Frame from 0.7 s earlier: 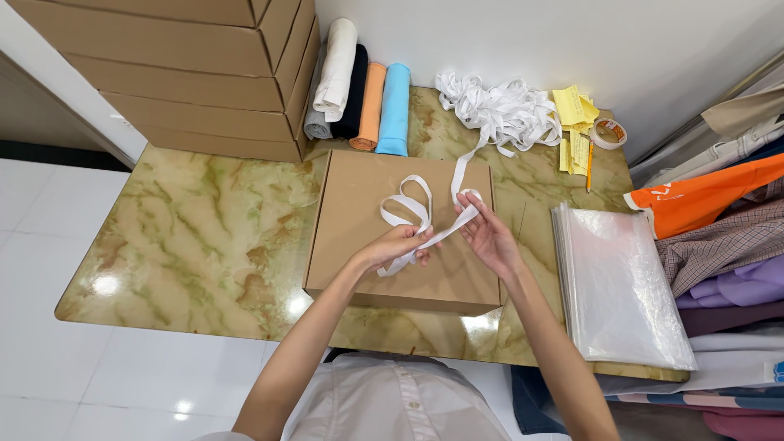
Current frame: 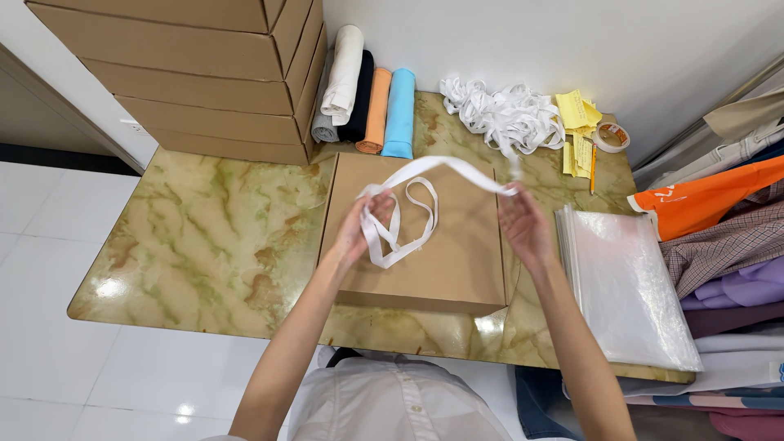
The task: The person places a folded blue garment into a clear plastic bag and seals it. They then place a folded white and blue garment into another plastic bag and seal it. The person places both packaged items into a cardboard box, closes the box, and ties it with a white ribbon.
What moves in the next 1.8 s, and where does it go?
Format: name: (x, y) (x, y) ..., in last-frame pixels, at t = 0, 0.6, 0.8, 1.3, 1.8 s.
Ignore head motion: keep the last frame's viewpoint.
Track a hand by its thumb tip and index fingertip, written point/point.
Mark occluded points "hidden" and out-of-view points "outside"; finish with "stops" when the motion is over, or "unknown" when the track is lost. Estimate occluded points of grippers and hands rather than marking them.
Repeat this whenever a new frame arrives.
white ribbon: (394, 211) (414, 228) (426, 235) (402, 219) (417, 226)
left hand: (371, 194)/(373, 204) (432, 230)/(433, 231) (446, 252)/(448, 260) (388, 186)/(401, 188) (441, 207)/(443, 209)
right hand: (525, 192)/(515, 182) (457, 230)/(452, 230) (468, 207)/(455, 201) (527, 200)/(523, 191) (453, 235)/(452, 213)

